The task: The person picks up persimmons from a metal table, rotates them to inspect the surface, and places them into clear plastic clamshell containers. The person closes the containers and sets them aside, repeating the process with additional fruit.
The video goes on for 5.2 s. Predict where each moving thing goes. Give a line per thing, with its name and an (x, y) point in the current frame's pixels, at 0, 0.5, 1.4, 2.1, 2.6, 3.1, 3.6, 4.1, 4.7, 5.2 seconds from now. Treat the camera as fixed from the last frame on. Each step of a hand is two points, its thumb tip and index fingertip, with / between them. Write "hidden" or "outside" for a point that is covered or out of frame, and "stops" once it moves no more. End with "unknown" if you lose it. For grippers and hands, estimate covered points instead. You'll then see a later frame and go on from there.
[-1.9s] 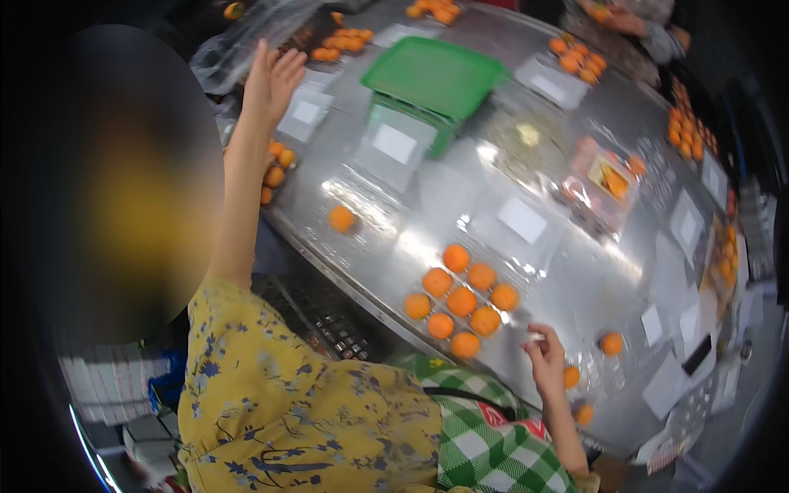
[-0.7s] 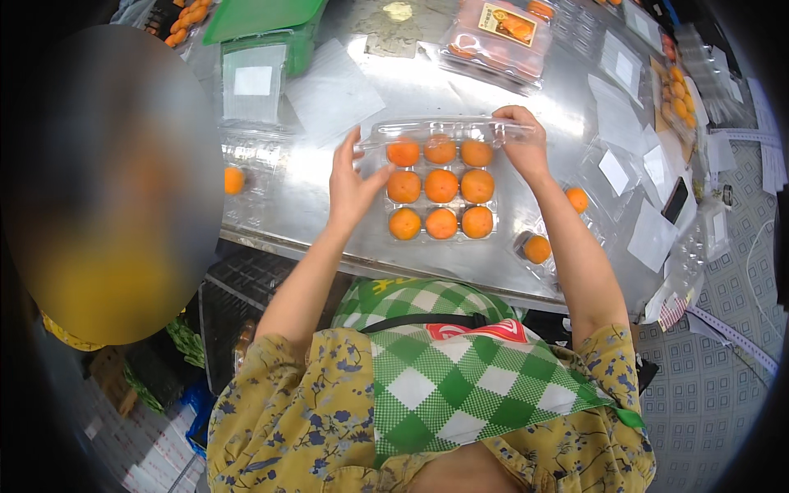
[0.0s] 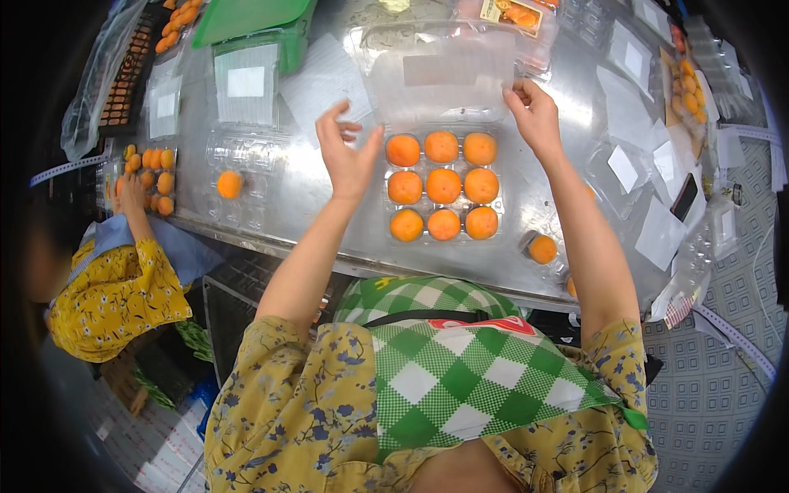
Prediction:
clear clamshell container of persimmons: (443, 177) (444, 178) (445, 177) (445, 175) (444, 174) (445, 176) (443, 188) (435, 182) (405, 146) (408, 140)
orange persimmon: (403, 150) (410, 148) (410, 147) (412, 142) (412, 142) (412, 142) (412, 142) (412, 142) (422, 101) (444, 114)
left hand: (387, 131)/(360, 107) (411, 162)/(412, 139) (411, 160)/(404, 131) (401, 141)/(386, 129) (383, 84)/(373, 83) (382, 102)/(365, 93) (375, 220)/(379, 194) (379, 195)/(377, 204) (372, 193)/(378, 192) (389, 192)/(394, 192)
right hand: (504, 93)/(508, 87) (501, 83)/(505, 82) (499, 92)/(503, 86) (498, 100)/(503, 90) (497, 104)/(507, 88) (505, 124)/(515, 115) (511, 210)/(502, 189) (489, 204)/(495, 207) (465, 212)/(468, 213) (433, 197)/(430, 205)

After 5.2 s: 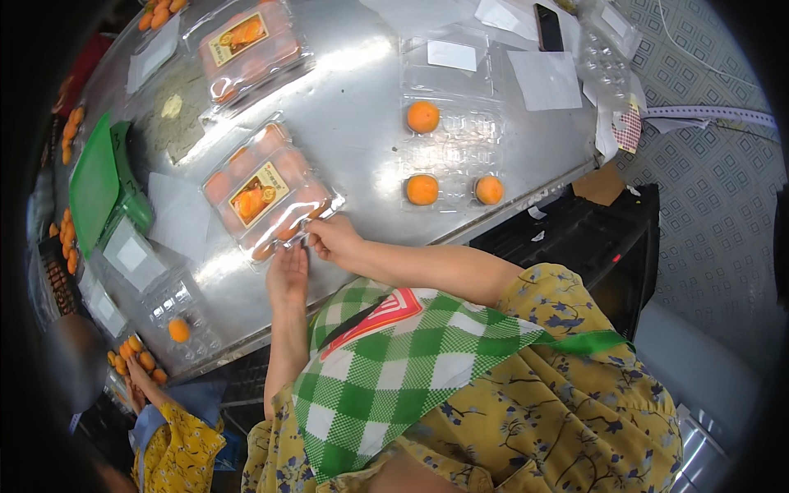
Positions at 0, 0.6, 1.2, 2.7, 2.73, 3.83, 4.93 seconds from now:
clear clamshell container of persimmons: (266, 194) (257, 203) (167, 337) (158, 397) (158, 397) hidden hidden
orange persimmon: (422, 190) (422, 190) (424, 191) (411, 217) (412, 216) (423, 189) (423, 189)
orange persimmon: (489, 190) (489, 190) (489, 190) (489, 190) (489, 190) hidden (424, 227)
left hand: (279, 247)/(284, 242) (255, 218)/(261, 209) (162, 335)/(158, 318) (153, 396)/(143, 375) (155, 396)/(145, 376) (249, 251)/(275, 240) (411, 264)/(393, 201)
right hand: (307, 225)/(309, 233) (280, 244)/(286, 255) (431, 206)/(429, 166) (422, 245)/(410, 179) (422, 243)/(411, 179) (458, 203)/(466, 169) (445, 198)/(405, 217)

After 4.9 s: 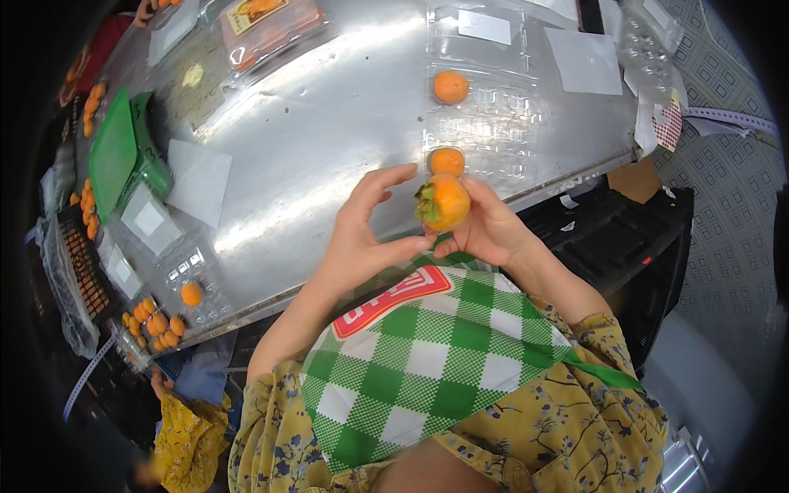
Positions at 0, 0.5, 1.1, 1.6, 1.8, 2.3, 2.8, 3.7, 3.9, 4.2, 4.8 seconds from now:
orange persimmon: (443, 202) (396, 205) (399, 212) (489, 169) stops
orange persimmon: (450, 88) (450, 88) (450, 88) (450, 88) (450, 88) (450, 88) (451, 86) (386, 194) (381, 196) (374, 199) (377, 201)
left hand: (425, 241)/(411, 171) (384, 212)/(403, 183) (353, 184)/(418, 200) (369, 198)/(396, 196) (369, 198)/(394, 197) (370, 201)/(392, 197) (372, 204)/(389, 197) (401, 228)/(368, 165) (397, 224)/(367, 167) (381, 223)/(370, 171) (371, 220)/(382, 173)
right hand: (467, 172)/(423, 190) (440, 194)/(426, 195) (414, 235)/(400, 181) (494, 183)/(497, 151) (489, 182)/(495, 150) (485, 152)/(495, 117) (453, 102)/(461, 71) (398, 163)/(378, 184) (399, 164)/(382, 194) (414, 174)/(405, 178) (399, 233)/(381, 165)

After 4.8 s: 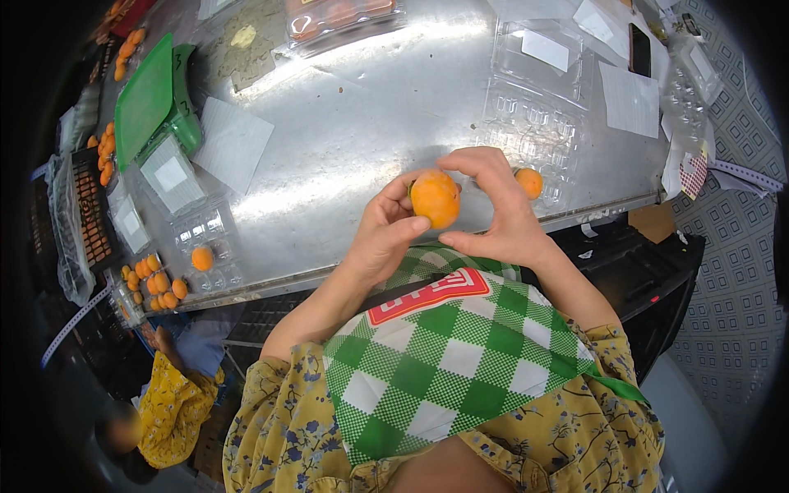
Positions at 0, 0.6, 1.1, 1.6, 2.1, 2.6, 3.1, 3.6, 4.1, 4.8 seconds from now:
clear clamshell container of persimmons: (344, 15) (344, 15) (344, 15) (344, 15) (344, 15) outside (331, 9) (315, 130) (364, 157) (385, 163)
orange persimmon: (434, 198) (433, 208) (510, 140) (501, 138) stops
left hand: (428, 217)/(437, 172) (408, 209)/(448, 187) (412, 194)/(427, 174) (412, 198)/(423, 176) (391, 173)/(405, 156) (321, 35)/(336, 46) (307, 57)/(331, 63) (279, 181)/(292, 180) (349, 93)/(346, 86) (260, 75)/(276, 70)
right hand: (449, 234)/(447, 165) (437, 238)/(434, 176) (505, 157)/(514, 124) (502, 150)/(504, 120) (502, 150)/(506, 116) (414, 42)/(422, 22) (422, 19)/(427, 18) (352, 67)/(361, 62) (410, 213)/(404, 203) (389, 64)/(389, 22)

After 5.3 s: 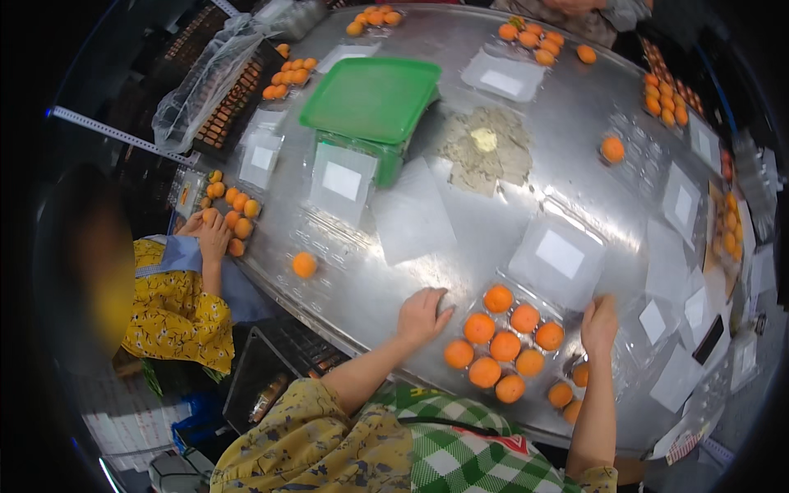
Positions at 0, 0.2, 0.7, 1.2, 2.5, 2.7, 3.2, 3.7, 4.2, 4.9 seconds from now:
left hand: (451, 309)/(444, 290) (454, 311)/(447, 292) (452, 308)/(446, 293) (446, 307)/(441, 291) (441, 292)/(431, 264) (208, 377)/(236, 311) (139, 457)/(94, 442) (148, 445)/(123, 458) unknown
right hand: (593, 304)/(600, 302) (595, 306)/(601, 302) (584, 310)/(595, 305) (583, 314)/(594, 309) (582, 311)/(596, 304) (584, 312)/(599, 303) (587, 313)/(604, 298) (586, 311)/(600, 305) (582, 310)/(597, 304) (576, 311)/(591, 313)

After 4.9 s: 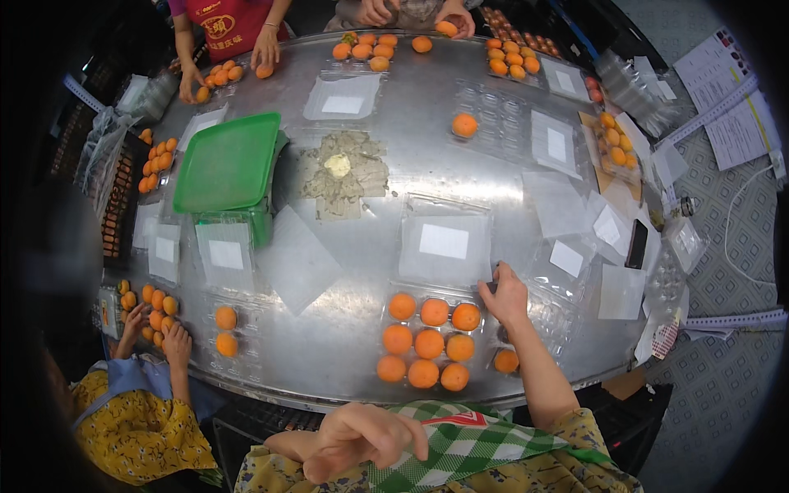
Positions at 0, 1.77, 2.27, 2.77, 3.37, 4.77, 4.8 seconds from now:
right hand: (483, 283)/(499, 278) (479, 281)/(497, 273) (477, 281)/(495, 272) (487, 269)/(499, 261) (442, 291)/(444, 274) (472, 334)/(492, 306) (472, 334)/(492, 307)

